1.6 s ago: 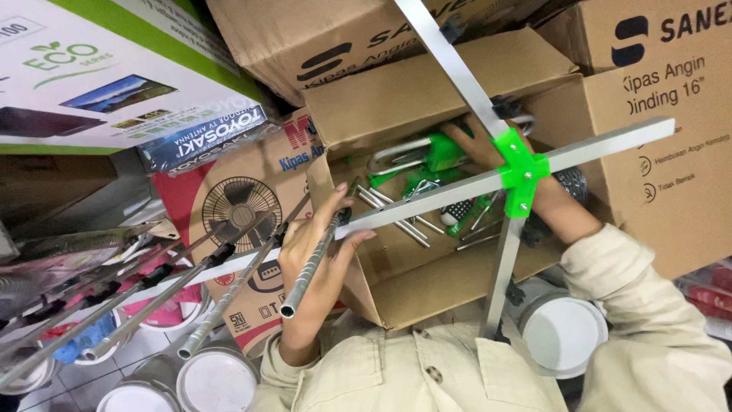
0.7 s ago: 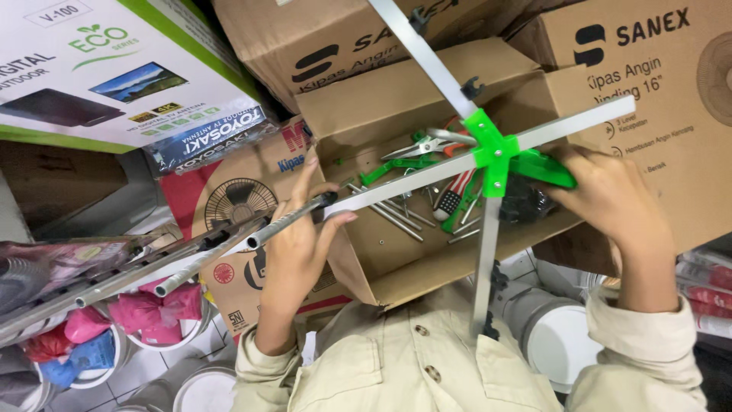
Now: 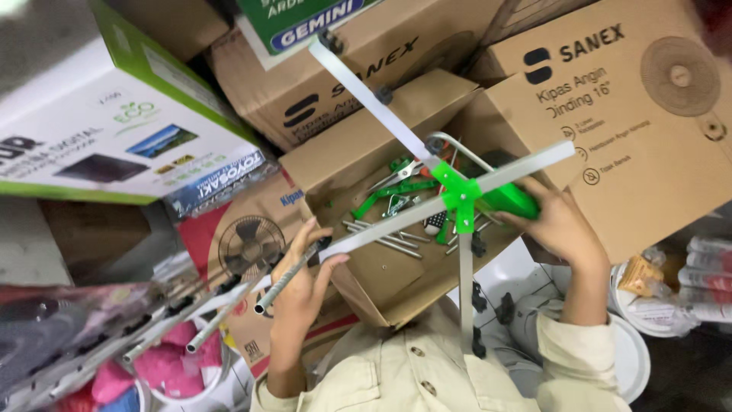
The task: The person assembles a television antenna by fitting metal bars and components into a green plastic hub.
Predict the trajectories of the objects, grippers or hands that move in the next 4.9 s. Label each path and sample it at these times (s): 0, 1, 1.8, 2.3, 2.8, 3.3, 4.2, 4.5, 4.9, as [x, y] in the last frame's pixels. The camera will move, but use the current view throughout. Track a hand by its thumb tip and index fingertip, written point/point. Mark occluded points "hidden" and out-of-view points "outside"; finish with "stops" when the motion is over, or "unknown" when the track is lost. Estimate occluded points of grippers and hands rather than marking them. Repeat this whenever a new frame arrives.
aluminium antenna frame with rods and green hub: [329, 248] [294, 282] [309, 292] [308, 284] [331, 235] [336, 239] stops
green dipole box with metal loop: [506, 198] [500, 237] [499, 234] [424, 260] [407, 275] [477, 261] [538, 231] [624, 270] [574, 238]
left hand: [347, 259]/[310, 220] [310, 294]/[262, 261] [329, 308]/[272, 245] [331, 303]/[262, 233] [356, 241]/[294, 171] [355, 242]/[302, 182] stops
right hand: [499, 217]/[512, 181] [503, 242]/[501, 225] [503, 236]/[497, 226] [423, 275]/[434, 240] [406, 287]/[416, 253] [478, 271]/[487, 264] [539, 249]/[549, 221] [632, 284]/[639, 250] [602, 256]/[581, 212]

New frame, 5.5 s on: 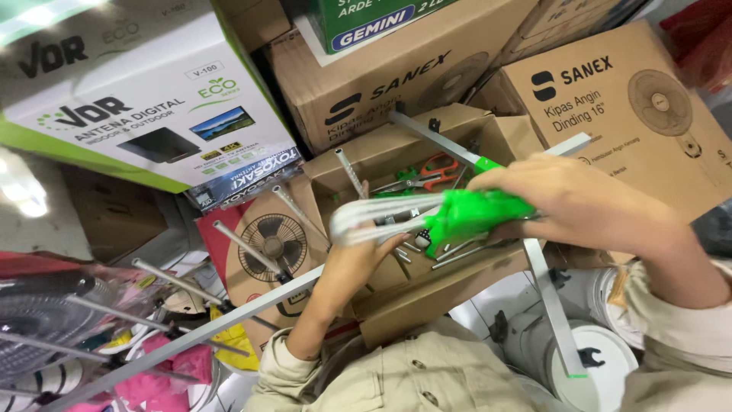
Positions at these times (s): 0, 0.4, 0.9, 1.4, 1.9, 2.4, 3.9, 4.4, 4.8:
aluminium antenna frame with rods and green hub: [372, 243] [385, 239] [386, 239] [391, 239] [384, 251] [388, 246] [392, 260] [401, 293] [397, 288]
green dipole box with metal loop: [478, 214] [477, 222] [471, 236] [508, 216] [489, 227] [486, 289] [529, 172] [476, 256] [472, 254]
left hand: [399, 237]/[366, 190] [404, 237]/[358, 189] [406, 239]/[348, 184] [398, 231]/[348, 181] [436, 273]/[415, 213] [448, 304]/[453, 281] [386, 274]/[378, 235] [387, 300]/[385, 270] [393, 360]/[373, 311]
right hand: [517, 229]/[479, 188] [498, 225]/[458, 231] [488, 250]/[468, 209] [533, 233]/[524, 193] [507, 255]/[492, 204] [513, 288]/[494, 276] [565, 174]/[548, 145] [497, 260]/[502, 218] [490, 267]/[494, 223]

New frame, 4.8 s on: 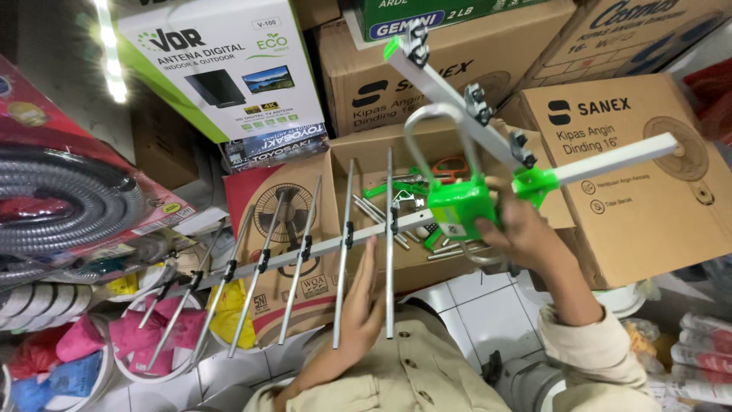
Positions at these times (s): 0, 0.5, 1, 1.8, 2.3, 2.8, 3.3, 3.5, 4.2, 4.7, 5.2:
aluminium antenna frame with rods and green hub: [393, 225] [388, 223] [388, 232] [502, 254] [450, 178] [426, 201] stops
green dipole box with metal loop: [463, 208] [452, 207] [454, 224] [623, 245] [535, 152] [485, 192] [492, 226] [511, 218] [509, 230] [485, 244] [462, 248]
left hand: [379, 294]/[369, 241] [352, 336]/[367, 299] [393, 246]/[405, 205] [517, 308]/[527, 236] [464, 232]/[465, 164] [435, 238]/[432, 193] [435, 240]/[430, 193] [435, 240]/[429, 196] [434, 240]/[427, 199] [428, 237]/[432, 195] [431, 243]/[431, 196]
right hand: [477, 222]/[485, 182] [466, 212]/[467, 181] [466, 232]/[473, 204] [653, 261]/[653, 226] [556, 149]/[553, 123] [504, 183]/[493, 172] [524, 219]/[505, 204] [536, 219]/[517, 206] [523, 212]/[479, 209] [473, 266]/[499, 223] [457, 260]/[449, 252]

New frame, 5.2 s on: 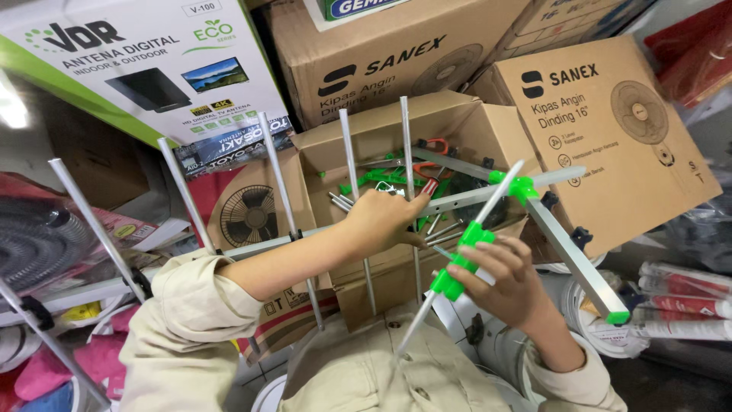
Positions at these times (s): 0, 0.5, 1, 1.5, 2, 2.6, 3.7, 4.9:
aluminium antenna frame with rods and green hub: [412, 208] [417, 210] [418, 209] [418, 209] [416, 206] [416, 206] [413, 209] [415, 232]
green dipole box with metal loop: [461, 261] [495, 228] [486, 217] [469, 213] [464, 211] [467, 214] [462, 213] [484, 266]
left hand: [424, 251]/[418, 199] [428, 248]/[416, 205] [426, 247]/[418, 204] [430, 243]/[418, 202] [432, 234]/[414, 202] [447, 235]/[415, 205] [446, 231]/[421, 201] [409, 264]/[434, 212]
right hand: [455, 272]/[448, 269] [477, 240]/[483, 240] [475, 223]/[466, 232] [477, 229]/[443, 232] [457, 228]/[501, 177] [468, 226]/[478, 201] [486, 216]/[477, 183] [501, 243]/[509, 222]

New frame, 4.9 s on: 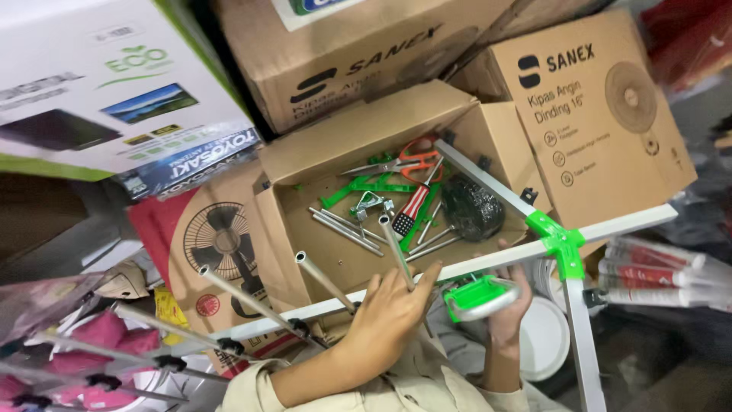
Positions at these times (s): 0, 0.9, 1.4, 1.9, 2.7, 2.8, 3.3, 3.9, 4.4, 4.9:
aluminium antenna frame with rods and green hub: [409, 283] [413, 276] [406, 276] [405, 281] [404, 279] [402, 277] [414, 282] [376, 262] [377, 250] [367, 244]
green dipole box with metal loop: [478, 295] [455, 302] [458, 295] [458, 291] [454, 280] [453, 280] [513, 286] [523, 263] [446, 261] [424, 248]
left hand: [403, 318]/[431, 262] [401, 308]/[431, 255] [449, 319]/[430, 255] [453, 326]/[431, 263] [443, 309]/[431, 265] [444, 311]/[433, 266] [484, 350]/[482, 277] [487, 296]/[513, 246] [399, 276]/[425, 248] outside
right hand: [498, 274]/[505, 246] [479, 304]/[481, 254] [485, 299]/[479, 247] [468, 310]/[481, 244] [483, 291]/[485, 245] [483, 292]/[485, 245] [542, 293]/[552, 217] [550, 265]/[553, 207] [481, 200]/[457, 195] [463, 218]/[467, 208]

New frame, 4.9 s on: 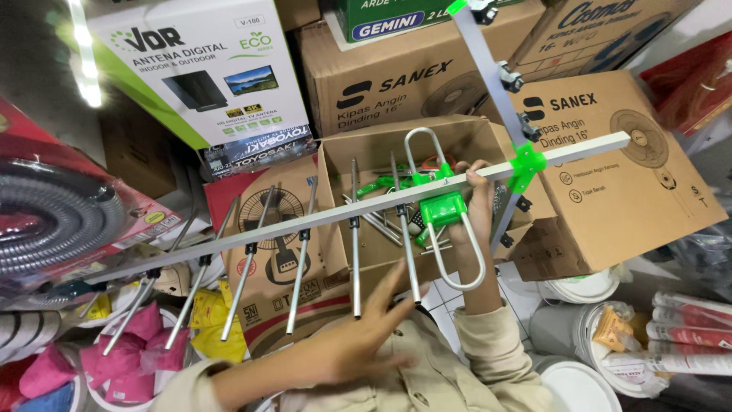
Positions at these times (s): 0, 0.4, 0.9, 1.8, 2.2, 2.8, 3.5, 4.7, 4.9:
aluminium antenna frame with rods and green hub: [398, 197] [395, 204] [400, 212] [390, 190] [387, 182] [386, 192] [387, 199] stops
green dipole box with metal loop: [441, 201] [437, 204] [444, 207] [435, 178] [427, 174] [419, 186] [422, 190] stops
left hand: [413, 367]/[428, 289] [352, 231]/[349, 185] [435, 190]/[425, 140] [407, 159]/[414, 160] [405, 175]/[401, 157] [403, 191]/[393, 164] [405, 196]/[396, 167] stops
right hand: [471, 175]/[475, 170] [472, 193]/[477, 185] [482, 202]/[489, 196] [464, 176]/[477, 167] [462, 166]/[467, 160] [446, 176]/[449, 157] [405, 231]/[392, 221] [480, 232]/[481, 224] [473, 224]/[477, 216]

